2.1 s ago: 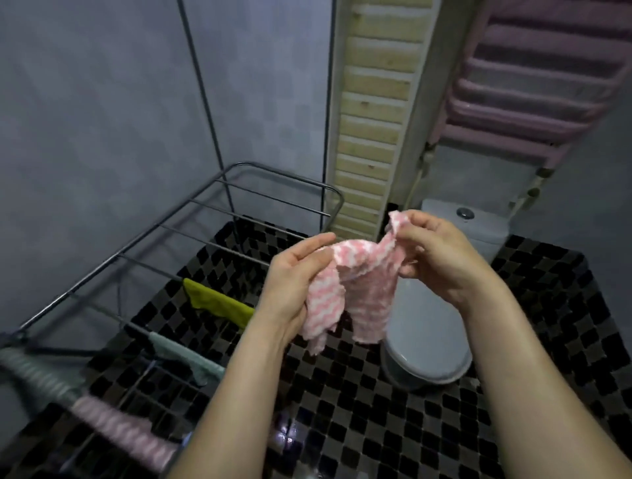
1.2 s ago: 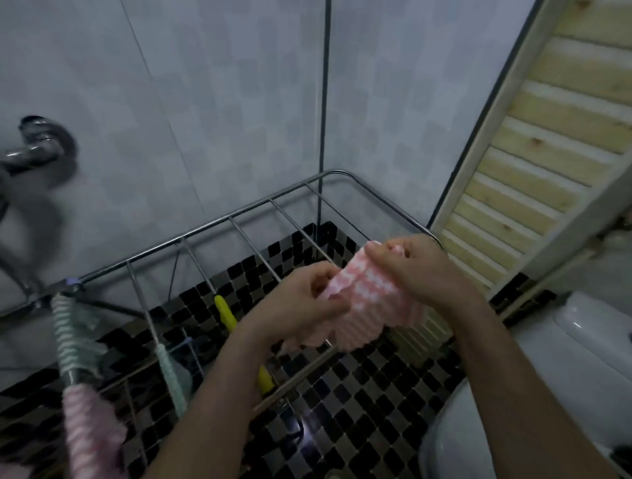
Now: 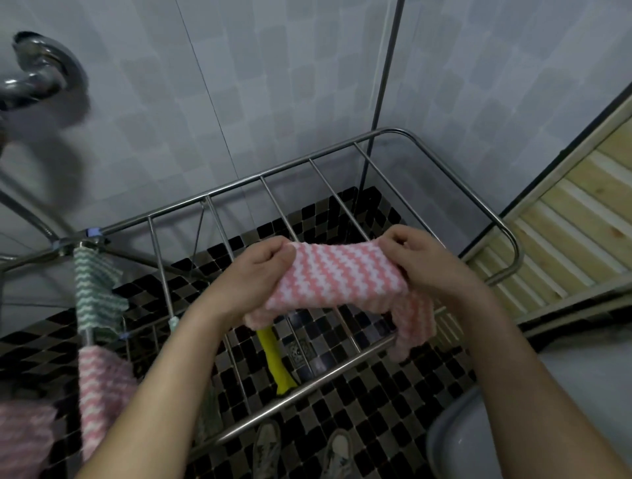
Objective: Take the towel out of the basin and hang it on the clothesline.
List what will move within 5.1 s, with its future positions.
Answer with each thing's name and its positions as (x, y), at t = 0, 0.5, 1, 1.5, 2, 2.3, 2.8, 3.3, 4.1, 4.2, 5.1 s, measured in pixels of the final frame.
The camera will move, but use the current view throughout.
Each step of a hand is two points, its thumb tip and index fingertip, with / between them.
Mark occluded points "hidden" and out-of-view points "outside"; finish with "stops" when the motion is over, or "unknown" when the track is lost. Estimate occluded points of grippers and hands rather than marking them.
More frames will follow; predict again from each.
pink and white zigzag towel: (331, 278) (340, 302) (320, 308) (323, 302) (336, 314) (337, 299) stops
pink and white zigzag towel: (413, 324) (411, 330) (406, 342) (399, 355) (398, 355) (412, 332) (392, 276) (223, 272) (161, 283) (163, 282) (155, 258)
left hand: (295, 244)/(302, 263) (298, 260)/(302, 271) (295, 258)/(294, 269) (291, 267)/(294, 258) (329, 279)/(324, 268) (403, 313)/(410, 314) (378, 264)/(391, 270) (223, 290)/(221, 275) (102, 266)/(105, 259) (100, 269)/(116, 263) (161, 260)/(146, 224)
right hand: (378, 238)/(378, 258) (371, 254)/(372, 263) (342, 329)/(364, 327) (344, 336)/(364, 335) (346, 332)/(360, 330) (397, 294)/(387, 286) (383, 230)/(385, 211) (277, 228)/(279, 227) (190, 242)/(195, 234) (192, 244)/(199, 235) (163, 258)/(160, 265)

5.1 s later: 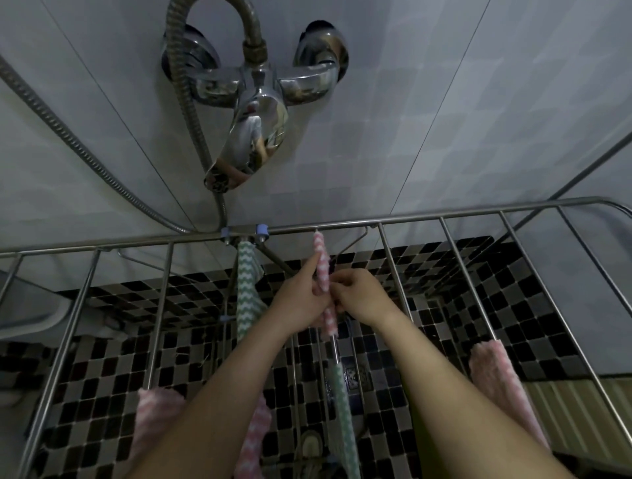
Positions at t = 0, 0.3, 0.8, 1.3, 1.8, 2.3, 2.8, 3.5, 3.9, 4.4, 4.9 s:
left hand: (331, 288)/(321, 242) (332, 300)/(327, 236) (329, 295)/(316, 233) (333, 306)/(328, 269) (391, 412)/(411, 418) outside unknown
right hand: (328, 284)/(320, 289) (335, 292)/(326, 302) (326, 311)/(333, 318) (337, 336)/(334, 340) outside/(429, 455) outside unknown

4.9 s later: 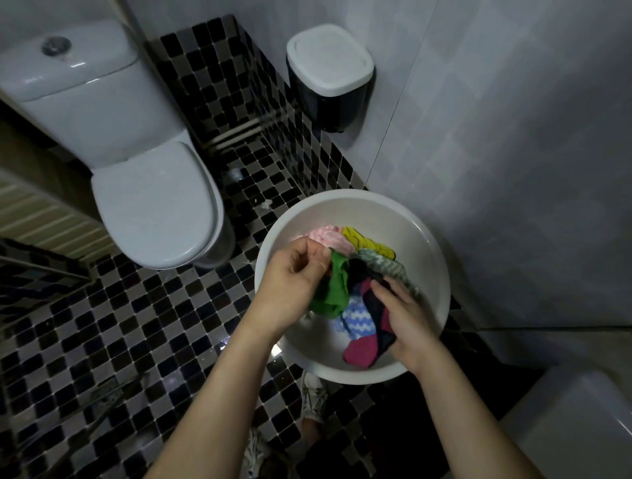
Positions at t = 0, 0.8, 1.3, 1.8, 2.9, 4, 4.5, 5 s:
green towel: (332, 284) (329, 297) (276, 270) (149, 266) outside outside outside outside
magenta and navy towel: (369, 321) (365, 293) (392, 295) (274, 246) outside outside outside outside
left hand: (325, 252)/(326, 268) (352, 268)/(361, 247) (210, 206)/(220, 186) outside unknown
right hand: (366, 279)/(365, 273) (335, 307)/(325, 257) (336, 269)/(336, 266) (187, 173)/(181, 182) unknown

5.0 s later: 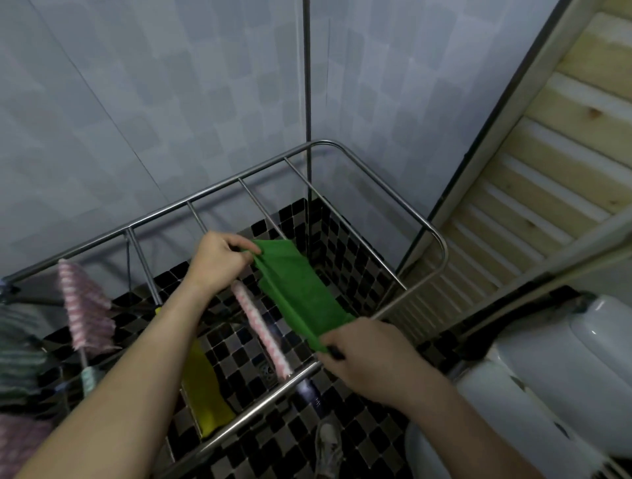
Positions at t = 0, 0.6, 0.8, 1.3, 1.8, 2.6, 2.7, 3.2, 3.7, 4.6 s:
green towel: (301, 291) (307, 301) (316, 284) (312, 284) (308, 279) (333, 304) (336, 305) (321, 285) (328, 300) (310, 284)
magenta and navy towel: (336, 353) (328, 365) (357, 373) (360, 358) (361, 328) (364, 342) (364, 345) (363, 330) (371, 342) (353, 337)
left hand: (248, 256)/(262, 253) (261, 282)/(260, 285) (284, 241)/(282, 235) (288, 227)/(288, 231) (274, 215)/(274, 215) (333, 279)/(338, 262) (340, 290)/(335, 279) (348, 302)/(341, 296) (306, 271)/(304, 270) (299, 250)/(294, 262)
right hand: (315, 348)/(322, 355) (302, 365)/(295, 329) (345, 328)/(336, 307) (362, 333)/(350, 325) (343, 324)/(346, 322) (343, 327)/(355, 326) (343, 325)/(355, 314) (348, 317)/(349, 309) (356, 318)/(352, 316) (337, 305)/(337, 304)

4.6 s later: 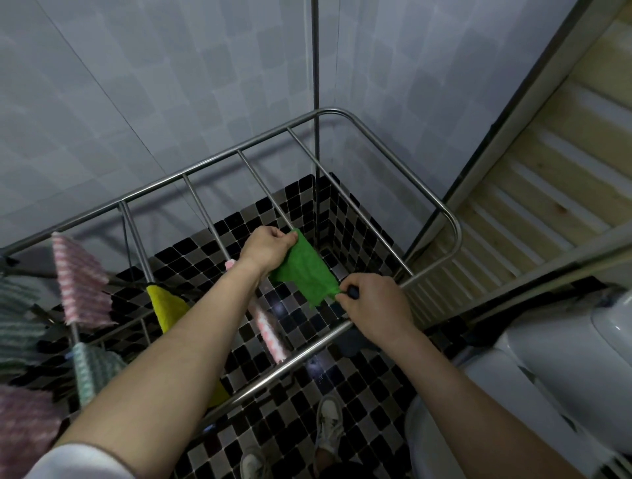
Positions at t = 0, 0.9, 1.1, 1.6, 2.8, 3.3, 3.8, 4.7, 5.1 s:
green towel: (308, 268) (311, 264) (316, 264) (316, 270) (314, 276) (321, 284) stops
magenta and navy towel: (352, 326) (352, 303) (352, 304) (369, 337) (372, 341) (395, 331) (357, 314) (249, 273) (274, 211)
left hand: (299, 231)/(293, 244) (343, 293)/(331, 290) (332, 297)/(328, 293) (331, 311)/(338, 300) (349, 313)/(353, 303) (396, 339)/(394, 316) (321, 233)/(315, 258) (280, 183)/(296, 153) (262, 247)/(240, 243)
right hand: (336, 291)/(337, 290) (344, 293)/(344, 291) (345, 305)/(347, 298) (346, 296)/(347, 287) (350, 297)/(346, 292) (376, 286)/(371, 274) (390, 245)/(368, 230) (268, 203)/(266, 186) (281, 123)/(273, 139)

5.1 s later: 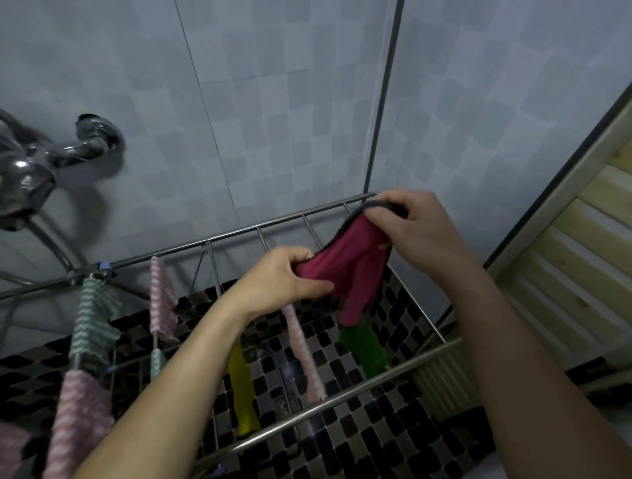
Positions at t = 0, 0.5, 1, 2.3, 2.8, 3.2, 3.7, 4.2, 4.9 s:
green towel: (364, 349) (364, 349) (364, 349) (364, 349) (364, 349) (362, 330) (363, 331) (368, 335) (342, 349)
magenta and navy towel: (354, 262) (363, 260) (332, 259) (325, 254) (317, 257) stops
left hand: (337, 287)/(322, 282) (314, 259)/(310, 259) (289, 238)/(291, 239) (320, 234)/(309, 215) (340, 301)/(343, 303) (345, 311)/(343, 309) (342, 301)/(344, 302) (371, 335)/(369, 317) (363, 391)/(365, 411)
right hand: (368, 207)/(360, 215) (424, 201)/(414, 206) (362, 214)/(363, 225) (331, 264)/(334, 267) (355, 304)/(343, 304) (357, 302)/(357, 302) (364, 334)/(373, 332) (375, 347)/(379, 343) (422, 413)/(411, 407)

